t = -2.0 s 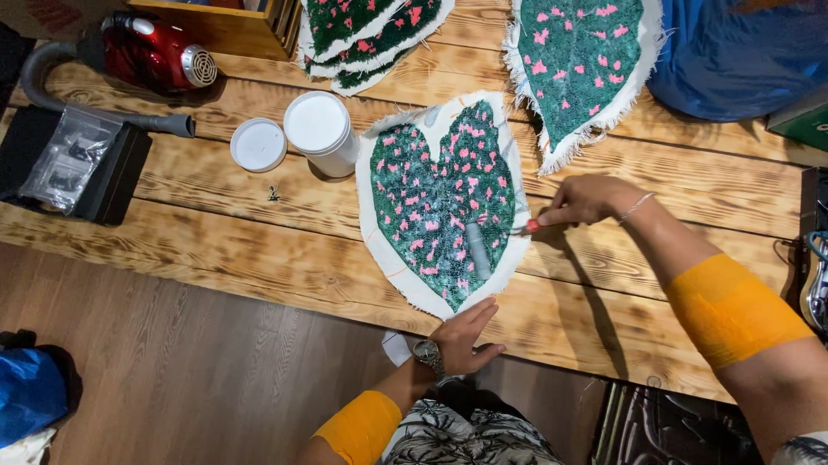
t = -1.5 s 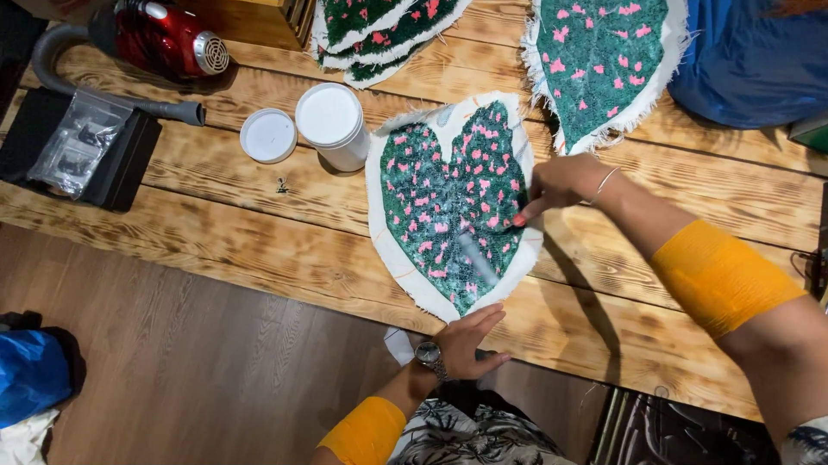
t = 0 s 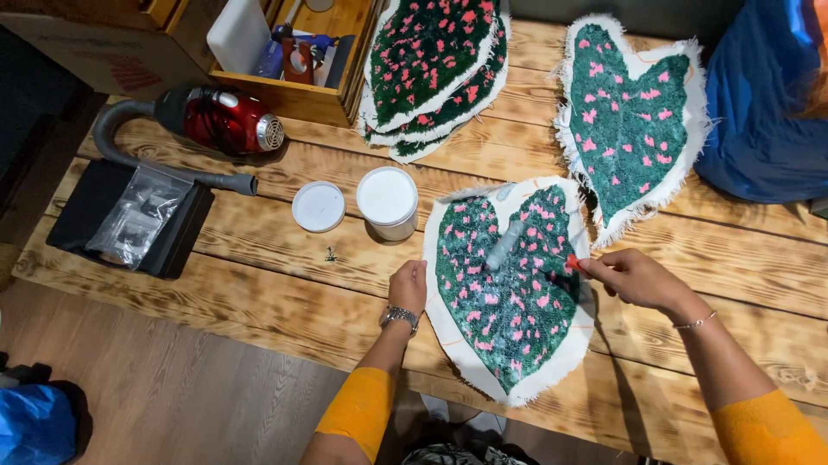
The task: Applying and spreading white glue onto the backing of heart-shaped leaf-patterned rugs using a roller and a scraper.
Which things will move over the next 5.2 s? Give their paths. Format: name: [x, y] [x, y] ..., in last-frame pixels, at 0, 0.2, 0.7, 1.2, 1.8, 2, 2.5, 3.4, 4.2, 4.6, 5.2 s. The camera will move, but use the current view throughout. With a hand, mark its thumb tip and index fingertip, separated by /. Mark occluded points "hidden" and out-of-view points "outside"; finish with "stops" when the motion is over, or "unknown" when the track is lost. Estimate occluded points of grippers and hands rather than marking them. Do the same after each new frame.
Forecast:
small paint roller with red handle: [554, 254] [501, 214] [428, 220] [447, 204] [465, 214] [528, 239] [537, 260] [508, 262] [492, 278] [504, 283] [518, 292]
right hand: [583, 268]/[593, 287] [521, 238]/[523, 242] [450, 240]/[453, 218] [468, 230]/[463, 244] [493, 232]/[469, 247] [546, 258]/[520, 269] [543, 284]/[537, 300] [514, 287]/[515, 298] [500, 302]/[504, 311] [512, 311]/[516, 320] [528, 319]/[530, 326]

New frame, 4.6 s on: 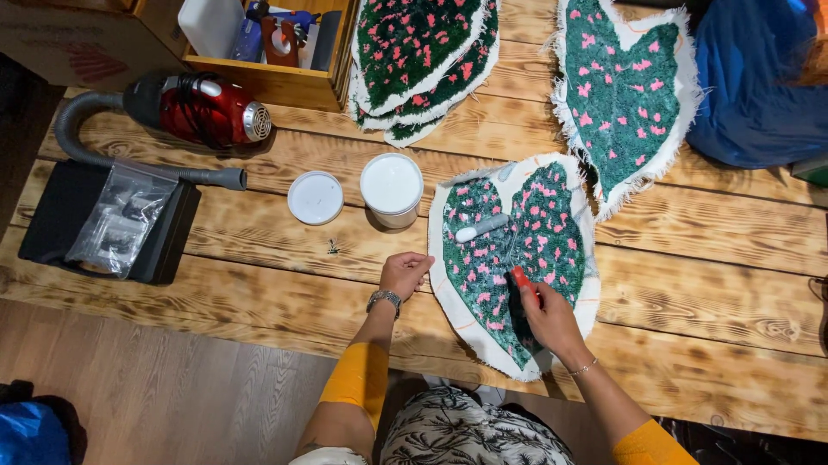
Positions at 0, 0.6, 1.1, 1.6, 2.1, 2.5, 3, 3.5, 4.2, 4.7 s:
small paint roller with red handle: [514, 262] [528, 271] [522, 269] [533, 298] [521, 297] [545, 323] [567, 325] [566, 342] [570, 298] [592, 302]
right hand: [525, 290]/[528, 298] [541, 297]/[541, 303] [535, 294]/[533, 302] [549, 326]/[549, 330] [540, 326]/[541, 330] [566, 354]/[566, 356] [586, 354]/[583, 357] [586, 374]/[583, 375] [583, 327]/[582, 330] [604, 332]/[607, 335]

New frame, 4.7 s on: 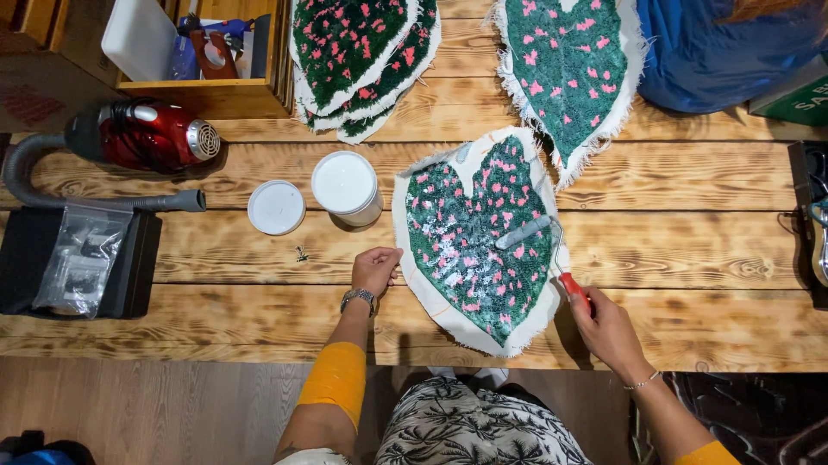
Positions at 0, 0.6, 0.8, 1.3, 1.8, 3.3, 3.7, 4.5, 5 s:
small paint roller with red handle: [559, 269] [519, 243] [508, 228] [509, 217] [498, 197] [464, 209] [457, 212] [476, 189] [474, 191]
right hand: [573, 296]/[578, 299] [531, 271]/[536, 269] [517, 254]/[521, 257] [515, 241]/[520, 244] [506, 218]/[512, 220] [471, 231]/[473, 235] [463, 234]/[466, 244] [482, 210]/[486, 218] [479, 212]/[483, 221]

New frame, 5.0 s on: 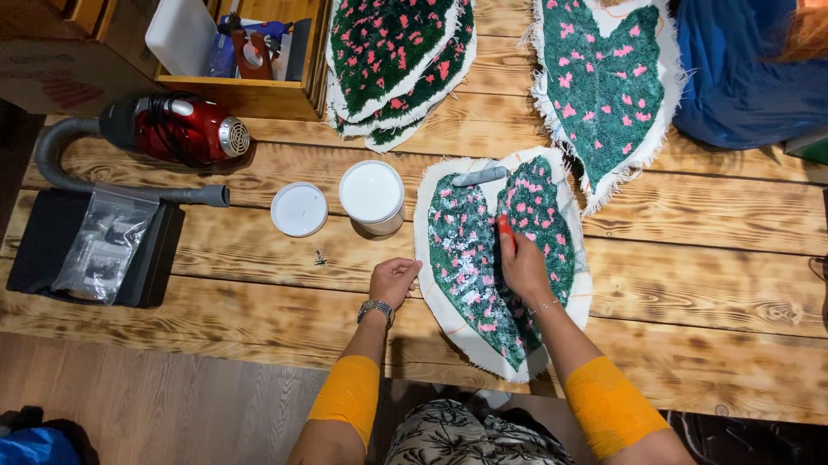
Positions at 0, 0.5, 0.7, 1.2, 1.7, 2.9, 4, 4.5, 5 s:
small paint roller with red handle: [501, 213] [496, 202] [509, 230] [506, 202] [489, 192] [459, 244] [488, 234] [498, 221] [485, 211]
left hand: [420, 264]/[419, 268] [421, 264]/[420, 269] [420, 264]/[419, 269] [423, 265]/[421, 270] [424, 266]/[422, 271] [415, 246]/[414, 250] stops
right hand: [505, 235]/[508, 244] [505, 223]/[511, 233] [525, 247]/[533, 257] [529, 206]/[534, 203] [516, 189]/[524, 185] [464, 278]/[466, 255] [514, 249]/[505, 241] [522, 228]/[516, 233] [513, 220]/[500, 208]

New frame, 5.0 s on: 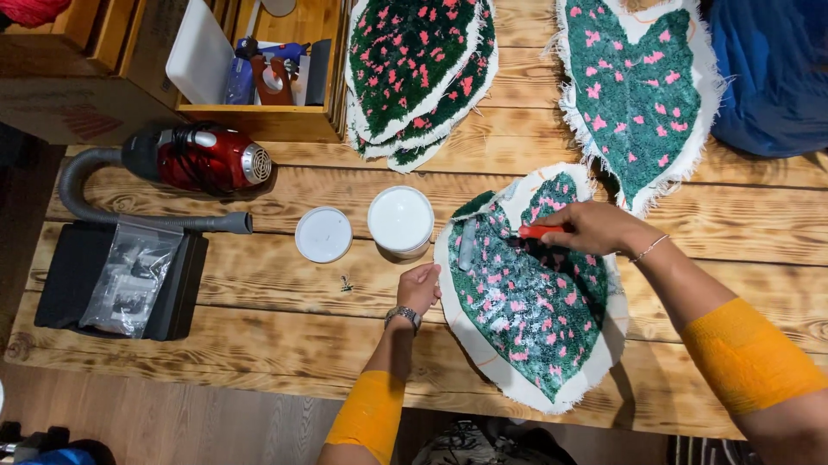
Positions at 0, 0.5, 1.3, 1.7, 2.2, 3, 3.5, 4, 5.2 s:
small paint roller with red handle: [514, 232] [506, 257] [494, 290] [508, 279] [545, 288] [540, 335] [513, 325] [507, 306] [540, 342]
left hand: [439, 267]/[441, 267] [436, 266]/[440, 267] [434, 267]/[438, 267] [434, 266]/[438, 266] [440, 276]/[443, 277] [448, 316]/[440, 316] stops
right hand: [544, 243]/[528, 229] [530, 280]/[526, 263] [496, 307]/[495, 330] [514, 294]/[515, 321] [554, 302]/[562, 334] [552, 352]/[554, 375] [519, 335]/[532, 368] [516, 322]/[525, 344] [566, 352]/[592, 374]

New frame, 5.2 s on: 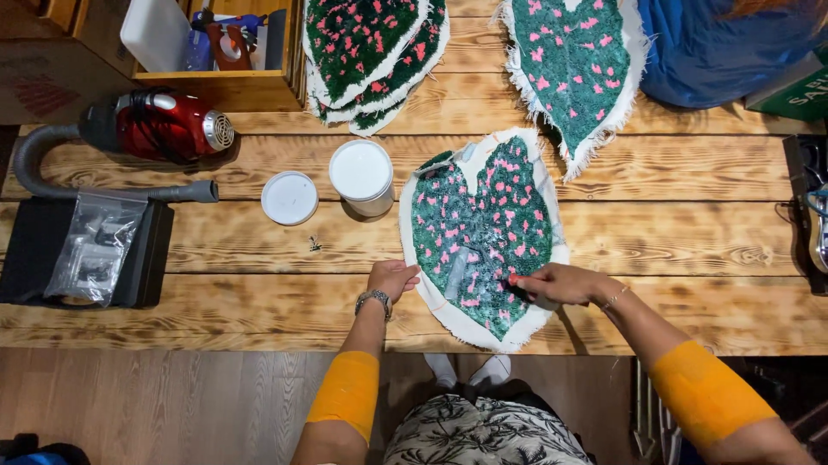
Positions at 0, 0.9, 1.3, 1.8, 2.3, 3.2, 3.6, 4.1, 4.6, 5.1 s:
small paint roller with red handle: [502, 278] [531, 252] [535, 257] [508, 272] [511, 232] [450, 162] [397, 182] [415, 166] [490, 184] [534, 234]
left hand: [418, 268]/[411, 267] [420, 268]/[413, 268] [419, 268]/[413, 269] [419, 266]/[413, 267] [419, 267]/[415, 267] [410, 261]/[413, 267] [403, 253]/[409, 268] stops
right hand: [525, 282]/[549, 303] [541, 255]/[581, 252] [551, 257]/[578, 262] [529, 275]/[548, 275] [536, 236]/[554, 240] [479, 183]/[483, 177] [423, 199]/[431, 188] [438, 183]/[439, 208] [516, 194]/[491, 218] [552, 252]/[559, 256]

